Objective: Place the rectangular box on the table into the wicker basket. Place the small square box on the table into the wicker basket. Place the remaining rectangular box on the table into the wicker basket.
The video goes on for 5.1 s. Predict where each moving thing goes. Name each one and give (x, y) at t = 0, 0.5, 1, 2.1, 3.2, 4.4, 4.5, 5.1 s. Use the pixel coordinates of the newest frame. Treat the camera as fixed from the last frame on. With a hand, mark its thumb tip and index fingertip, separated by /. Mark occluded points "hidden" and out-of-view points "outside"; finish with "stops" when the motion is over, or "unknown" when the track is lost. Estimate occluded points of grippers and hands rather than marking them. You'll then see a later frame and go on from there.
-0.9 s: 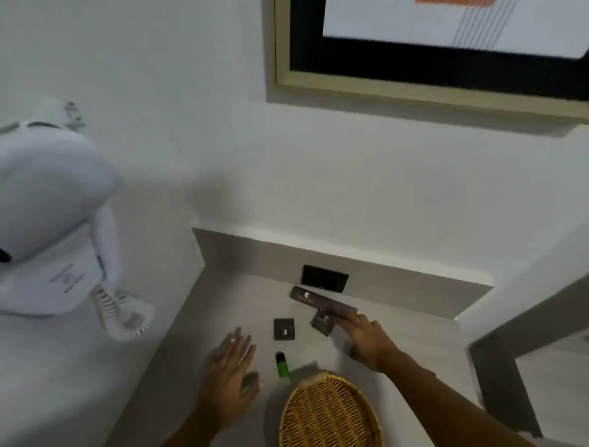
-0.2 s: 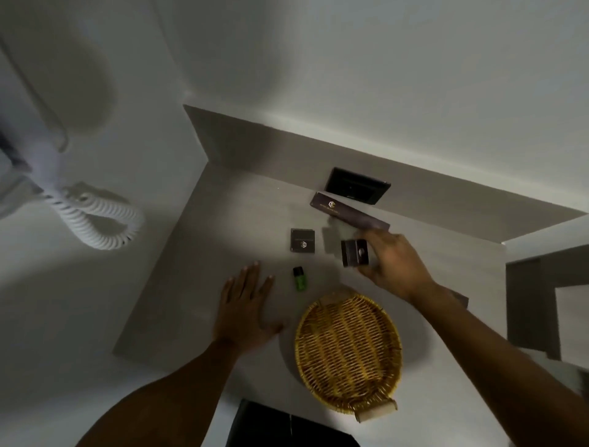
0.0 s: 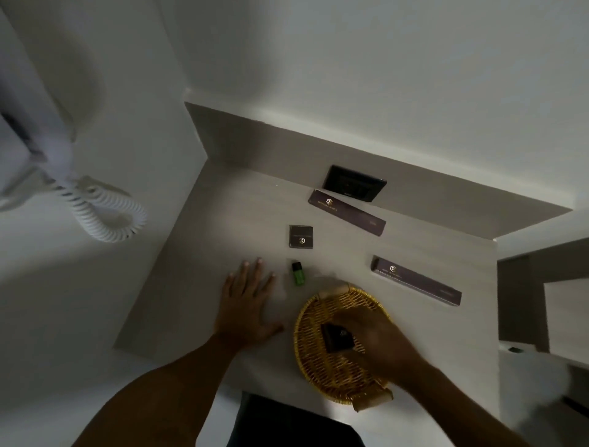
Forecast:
small dark square box: (337, 336) (311, 351) stops
small dark square box: (301, 237) (301, 237) (298, 233) (336, 342) stops
long brown rectangular box: (416, 281) (416, 281) (416, 281) (416, 281) (431, 329) (364, 368) (361, 368) (363, 362)
right hand: (338, 353)/(331, 319) (310, 340)/(310, 319) (285, 238)/(312, 214) (341, 351)/(331, 322) (394, 344)/(429, 318) (368, 357)/(394, 321) (366, 359)/(392, 328) (373, 242)/(377, 218)

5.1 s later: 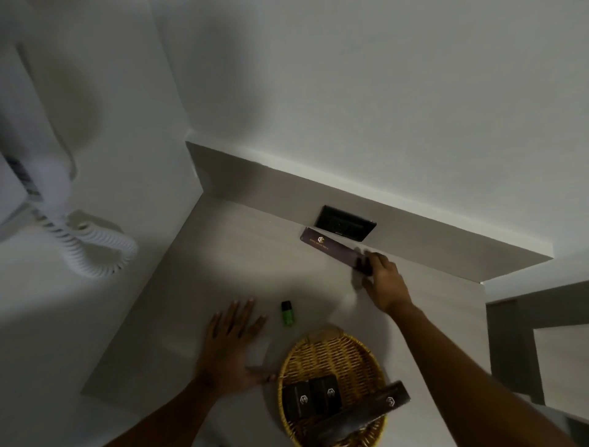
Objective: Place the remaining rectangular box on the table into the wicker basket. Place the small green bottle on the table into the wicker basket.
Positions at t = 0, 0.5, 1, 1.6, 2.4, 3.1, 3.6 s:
long flat brown rectangular box: (336, 251) (368, 288) (355, 350) (332, 353) stops
small green bottle with black cap: (287, 313) (287, 313) (287, 313) (287, 313) (307, 283) (363, 380) (360, 381)
left hand: (274, 381)/(263, 320) (274, 378)/(263, 317) (276, 375)/(262, 316) (277, 375)/(263, 315) (276, 374)/(263, 314) (275, 377)/(262, 313) (300, 343)/(288, 315)
right hand: (363, 282)/(368, 257) (392, 324)/(393, 304) (400, 366)/(379, 342) (370, 349)/(351, 329) (299, 291)/(300, 281) (354, 387)/(357, 372) outside

